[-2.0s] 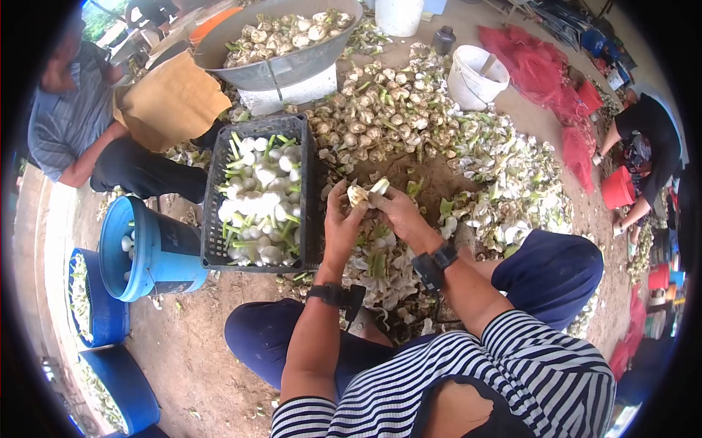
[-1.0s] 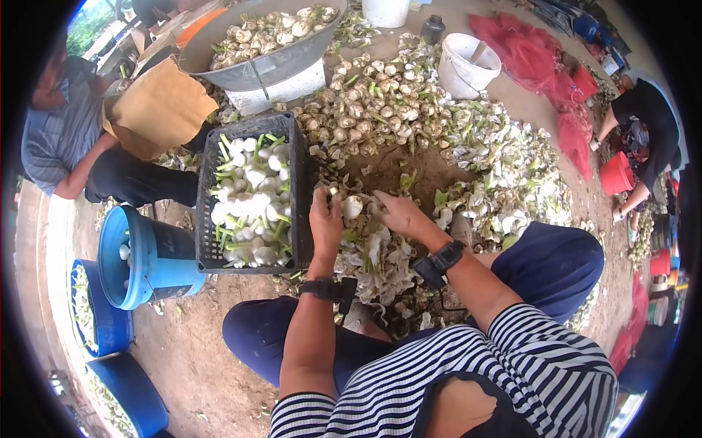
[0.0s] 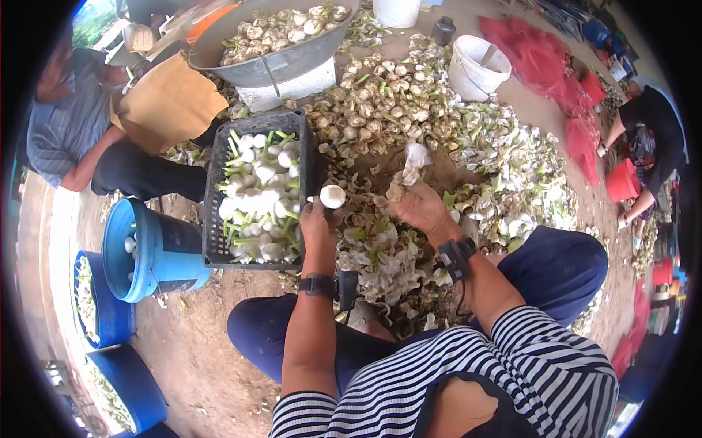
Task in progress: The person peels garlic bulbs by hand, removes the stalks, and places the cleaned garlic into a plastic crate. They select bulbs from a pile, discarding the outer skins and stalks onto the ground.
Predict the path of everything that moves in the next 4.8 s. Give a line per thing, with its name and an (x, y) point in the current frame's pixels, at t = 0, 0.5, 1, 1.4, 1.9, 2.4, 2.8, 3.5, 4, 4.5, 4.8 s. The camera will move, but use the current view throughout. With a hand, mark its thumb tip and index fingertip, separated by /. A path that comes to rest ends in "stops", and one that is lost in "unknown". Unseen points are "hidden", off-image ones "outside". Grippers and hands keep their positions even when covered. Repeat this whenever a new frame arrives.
garlic bulb: hidden (377, 143) (370, 153) (366, 201) (364, 197) (359, 198) (363, 194) (352, 215) (346, 212) (359, 215) (338, 209)
left hand: (315, 195)/(321, 194) (369, 191)/(372, 186) (364, 195)/(356, 188) (370, 213)/(365, 197) (365, 197)/(360, 186) (343, 193)/(350, 185) (360, 200)/(351, 186) (341, 195)/(356, 192) (335, 199)/(346, 182) (364, 201)/(365, 195) (317, 194)/(338, 192)
right hand: (394, 190)/(381, 185) (387, 150)/(377, 142) (379, 141)/(378, 134) (373, 197)/(371, 195) (379, 187)/(371, 180) (376, 189)/(366, 188) (376, 191)/(368, 185) (362, 212)/(357, 208) (383, 217)/(388, 209) (371, 219)/(374, 213) (369, 264)/(372, 250)

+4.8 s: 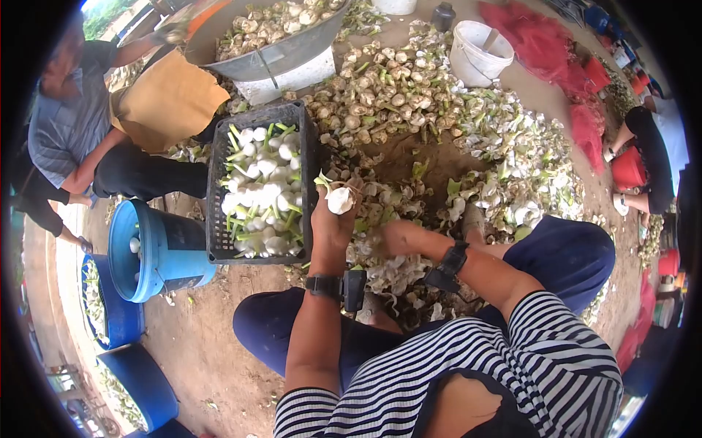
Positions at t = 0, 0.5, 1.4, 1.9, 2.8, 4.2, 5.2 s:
garlic bulb: hidden hidden (365, 172) (366, 192) (349, 195) (362, 186) hidden
left hand: (318, 187)/(339, 184) (334, 190)/(341, 194) (362, 186)/(346, 175) (368, 199)/(364, 183) (325, 186)/(352, 193) (347, 185)/(349, 183) (368, 193)/(359, 183)
right hand: (373, 255)/(377, 241) (360, 223)/(363, 220) (363, 169)/(362, 168) (370, 184)/(373, 186) (365, 191)/(365, 180) (371, 177)/(370, 172) (372, 167)/(370, 162)

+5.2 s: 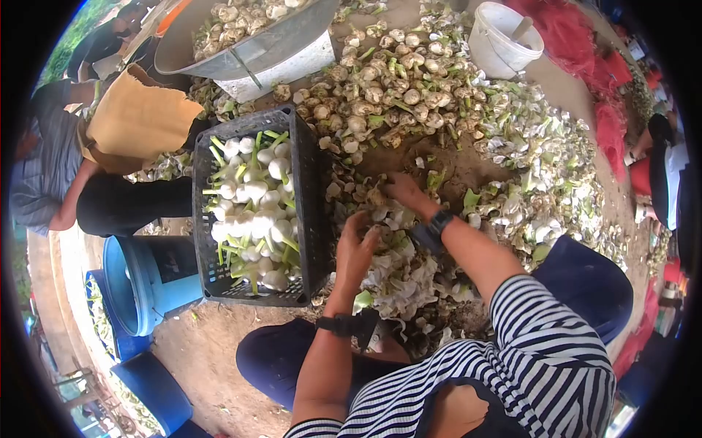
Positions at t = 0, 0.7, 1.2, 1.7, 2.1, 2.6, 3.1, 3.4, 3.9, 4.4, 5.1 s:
garlic bulb: (380, 192) (374, 224) (362, 237) (366, 246) (362, 247) (369, 244) (377, 306) (369, 274) (392, 307) (249, 198) hidden
left hand: (376, 230)/(365, 214) (384, 245)/(379, 225) (362, 245)/(353, 224) (372, 256)/(348, 231) (336, 247)/(342, 229) (377, 260)/(361, 234) (366, 324)/(377, 270) (386, 280)/(374, 260) (383, 299)/(384, 290) (247, 220)/(266, 203) (373, 195)/(378, 188)
right hand: (381, 185)/(378, 177) (381, 212)/(377, 206) (376, 215)/(369, 200) (378, 227)/(370, 220) (379, 252)/(370, 239) (392, 242)/(391, 225) (409, 215)/(413, 190) (403, 271)/(392, 254) (400, 276)/(398, 272) (399, 218)/(395, 208) (402, 141)/(400, 130)

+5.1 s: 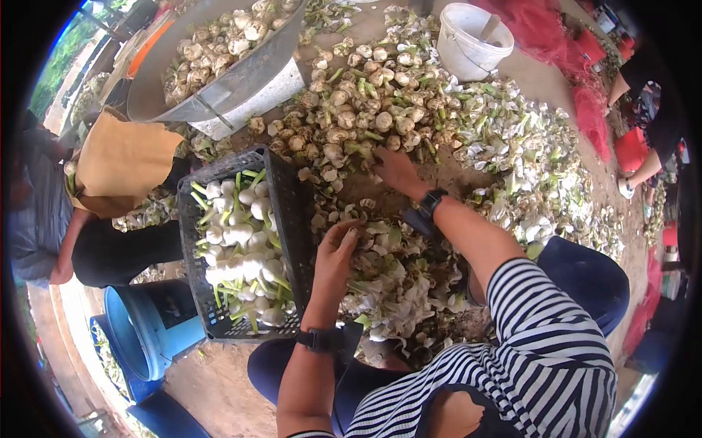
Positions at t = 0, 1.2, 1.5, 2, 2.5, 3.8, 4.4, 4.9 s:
garlic bulb: (378, 160) (356, 233) (352, 235) (365, 228) (358, 232) hidden hidden hidden
garlic bulb: hidden hidden hidden hidden hidden (400, 193) (349, 223) (361, 237)
left hand: (353, 232)/(358, 223) (345, 266)/(342, 240) (315, 265)/(334, 249) (366, 264)/(361, 243) (359, 252)/(355, 235) (314, 224)/(324, 216) (343, 227)/(331, 214) (369, 246)/(357, 227)
right hand: (379, 165)/(376, 154) (373, 253)/(356, 250) (369, 268)/(356, 249) (383, 227)/(374, 224) (372, 236)/(365, 232) (391, 195)/(392, 189) (357, 208)/(362, 204) (372, 222)/(363, 213)

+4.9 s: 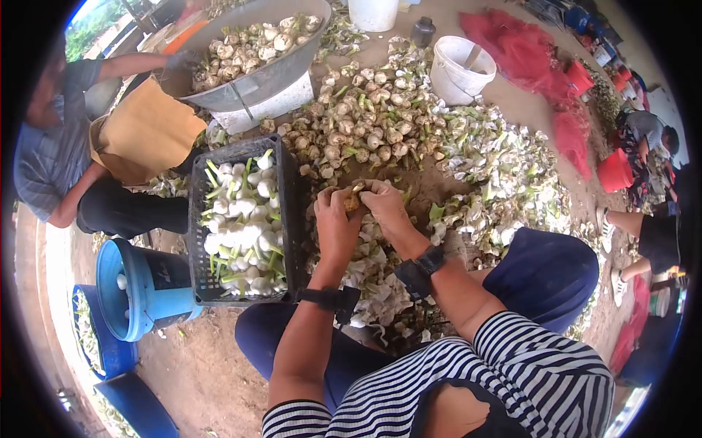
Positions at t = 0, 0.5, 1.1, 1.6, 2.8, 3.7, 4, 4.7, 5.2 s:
garlic bulb: (350, 201) (339, 203) (358, 202) (365, 209) hidden hidden hidden hidden hidden
garlic bulb: hidden hidden hidden hidden hidden (360, 217) (364, 218) (349, 208) (339, 217)
left hand: (356, 208)/(348, 190) (318, 191)/(339, 188) (336, 198)/(346, 187) (367, 208)/(367, 188) (277, 195)/(297, 186) (363, 220)/(353, 201) (370, 229)/(368, 208) (344, 206)/(344, 195) (343, 206)/(338, 207)
right hand: (360, 192)/(353, 184) (362, 190)/(352, 186) (370, 203)/(373, 193) (385, 201)/(388, 186) (401, 183)/(402, 182) (368, 206)/(361, 206) (372, 210)/(372, 213) (367, 202)/(358, 198) (361, 206)/(358, 205)

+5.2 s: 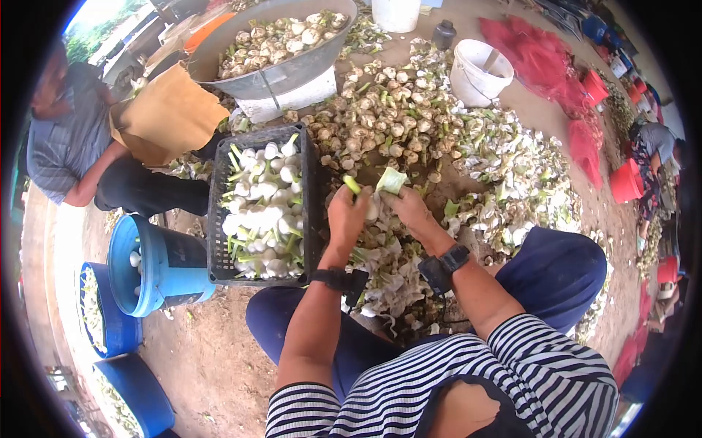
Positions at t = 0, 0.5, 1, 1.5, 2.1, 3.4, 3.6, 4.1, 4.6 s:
garlic bulb: (360, 201) (293, 178) (266, 194) (266, 194) (266, 194) (266, 194) (266, 194) (266, 194) hidden
garlic bulb: hidden hidden hidden (376, 198) (366, 195) (356, 192) (353, 191) (370, 188) (282, 197)
left hand: (365, 190)/(360, 192) (271, 190)/(290, 177) (371, 178)/(377, 177) (384, 209)/(375, 191) (352, 184)/(358, 180) (339, 185)/(347, 190) (335, 182)/(347, 187) (355, 180)/(364, 184) (269, 203)/(292, 184)
right hand: (382, 192)/(378, 192) (396, 240)/(393, 234) (393, 189)/(388, 182) (384, 191)/(383, 193) (384, 190)/(376, 183) (390, 199)/(381, 196) (396, 210)/(385, 187) (393, 177)/(390, 175) (419, 196)/(419, 196)

